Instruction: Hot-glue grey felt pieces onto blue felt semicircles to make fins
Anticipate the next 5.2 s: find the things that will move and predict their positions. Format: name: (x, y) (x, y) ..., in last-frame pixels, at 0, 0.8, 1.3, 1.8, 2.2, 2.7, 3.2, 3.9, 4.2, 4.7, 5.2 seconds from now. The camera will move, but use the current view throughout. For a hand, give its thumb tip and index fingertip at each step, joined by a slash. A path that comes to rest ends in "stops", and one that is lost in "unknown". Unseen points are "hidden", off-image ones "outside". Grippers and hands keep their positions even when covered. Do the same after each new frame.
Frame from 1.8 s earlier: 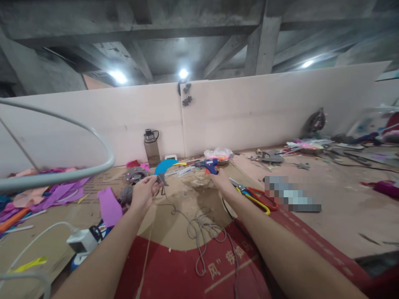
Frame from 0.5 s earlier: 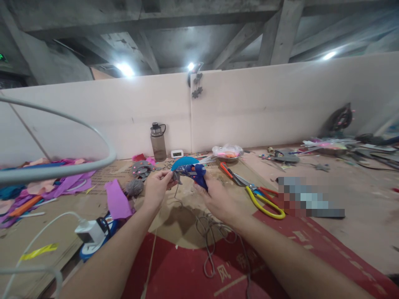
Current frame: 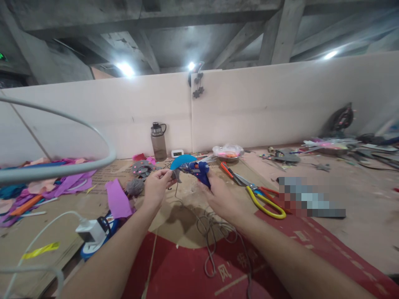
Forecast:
blue and grey felt crescent: (181, 163) (180, 162) (179, 160) (180, 160) (186, 164) (190, 164) (191, 164) (193, 162) (198, 162) (194, 164) (200, 162)
blue hot glue gun: (200, 171) (202, 170) (204, 169) (209, 175) (219, 181) stops
left hand: (173, 170)/(173, 171) (172, 170)/(171, 170) (172, 169)/(171, 170) (171, 168)/(172, 168) (175, 172)/(177, 170) (179, 171)/(180, 172) (181, 171)/(181, 172) (182, 172)/(182, 172) (185, 173)/(186, 170) (183, 171)/(182, 178) (186, 174)/(186, 176)
right hand: (201, 181)/(196, 172) (202, 180)/(199, 171) (203, 179)/(200, 169) (209, 179)/(213, 182) (185, 178)/(191, 172) (191, 170)/(190, 173) (194, 168)/(195, 174) (193, 168)/(198, 173) (198, 165)/(201, 172) (193, 170)/(197, 176) (201, 166)/(201, 172)

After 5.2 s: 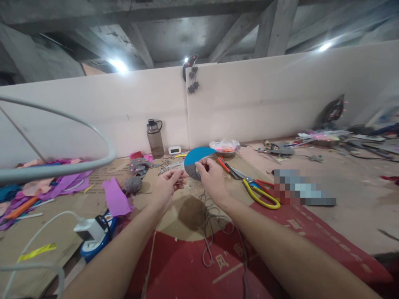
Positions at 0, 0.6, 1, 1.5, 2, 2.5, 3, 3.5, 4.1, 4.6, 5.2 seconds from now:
blue and grey felt crescent: (196, 158) (185, 165) (194, 159) (181, 173) (176, 169) (175, 169) (173, 168) (169, 167) (178, 172) (174, 169) (174, 168)
left hand: (182, 170)/(183, 172) (181, 171)/(177, 164) (181, 169)/(182, 172) (180, 172)/(182, 171) (184, 173)/(180, 174) (180, 172)/(178, 174) (180, 170)/(175, 171) (174, 169)/(171, 172) (186, 175)/(181, 178) (180, 172)/(177, 175) (179, 171)/(176, 172)
right hand: (197, 162)/(198, 168) (188, 169)/(194, 176) (194, 165)/(195, 171) (188, 176)/(187, 178) (185, 179)/(180, 178) (188, 174)/(186, 166) (190, 171)/(187, 168) (189, 174)/(189, 174) (185, 176)/(185, 177) (208, 156)/(205, 162) (195, 165)/(194, 163)

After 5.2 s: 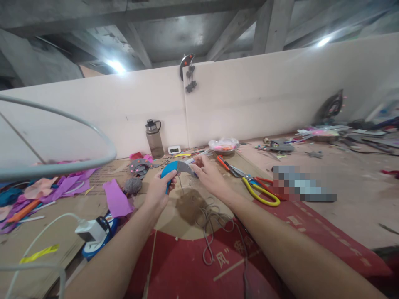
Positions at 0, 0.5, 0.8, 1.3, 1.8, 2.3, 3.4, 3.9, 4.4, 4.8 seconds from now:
blue and grey felt crescent: (173, 168) (180, 172) (180, 172) (180, 171) (173, 165) (171, 165) (164, 164) stops
blue hot glue gun: (214, 173) (214, 173) (214, 173) (214, 173) (214, 173) (214, 173) (209, 163) (195, 163) (191, 167) (191, 167)
left hand: (178, 170)/(175, 171) (184, 175)/(179, 176) (184, 175)/(180, 176) (185, 174)/(185, 175) (178, 169)/(177, 170) (177, 169)/(174, 169) (168, 169)/(163, 169) (168, 169)/(166, 170) stops
right hand: (193, 165)/(193, 163) (193, 166)/(192, 169) (195, 166)/(192, 167) (192, 166)/(190, 168) (182, 176)/(182, 171) (182, 182)/(183, 190) (208, 170)/(208, 168) (197, 176)/(193, 169) (194, 178)/(189, 166) (194, 179)/(188, 167)

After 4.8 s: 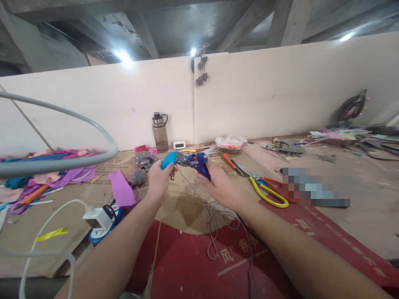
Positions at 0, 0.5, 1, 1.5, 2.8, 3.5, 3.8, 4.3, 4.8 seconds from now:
blue and grey felt crescent: (171, 159) (171, 159) (172, 159) (173, 159) (175, 160) (181, 162) (186, 166) (189, 167) (189, 168)
blue hot glue gun: (199, 162) (200, 161) (201, 161) (201, 161) (212, 167) (218, 173) hidden hidden hidden
left hand: (174, 164)/(173, 164) (175, 164)/(173, 164) (175, 164)/(174, 165) (176, 165)/(175, 165) (178, 166)/(174, 164) (181, 170)/(178, 168) (187, 173)/(184, 170) (191, 174)/(186, 172) (192, 174)/(189, 167)
right hand: (201, 174)/(195, 162) (202, 173)/(196, 162) (204, 172)/(198, 163) (203, 172)/(198, 161) (214, 169)/(216, 171) (190, 173)/(187, 178) (197, 165)/(194, 167) (199, 163)/(200, 164) (199, 165)/(203, 166)

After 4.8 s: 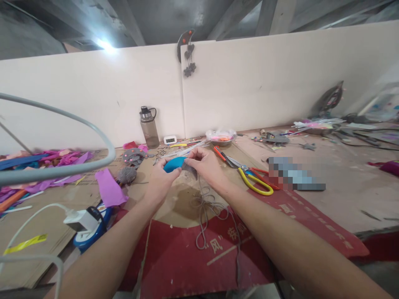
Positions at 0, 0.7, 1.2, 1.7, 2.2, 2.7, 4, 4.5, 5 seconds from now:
blue and grey felt crescent: (178, 164) (182, 168) (182, 167) (182, 169) (186, 167) (183, 168) (157, 151) stops
left hand: (180, 169)/(177, 163) (186, 174)/(184, 176) (182, 173)/(187, 174) (164, 159)/(160, 165) (186, 169)/(183, 166) (189, 177)/(189, 179) (160, 155)/(162, 159) (164, 156)/(165, 160) (165, 156)/(164, 162)
right hand: (187, 160)/(191, 160) (190, 163)/(195, 160) (192, 163)/(197, 159) (193, 162)/(196, 161) (192, 163)/(196, 161) (191, 165)/(193, 164) (206, 164)/(212, 173) (205, 166)/(206, 167) unknown

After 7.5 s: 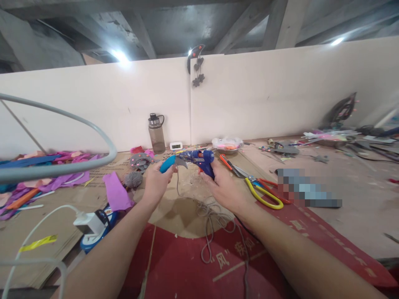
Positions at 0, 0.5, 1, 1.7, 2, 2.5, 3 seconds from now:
blue and grey felt crescent: hidden (173, 161) (178, 165) (187, 170) (188, 171) stops
blue hot glue gun: (204, 159) (213, 158) hidden hidden hidden hidden hidden
right hand: (203, 172)/(200, 161) (207, 166)/(208, 162) (194, 172)/(197, 171) (198, 163)/(199, 169) stops

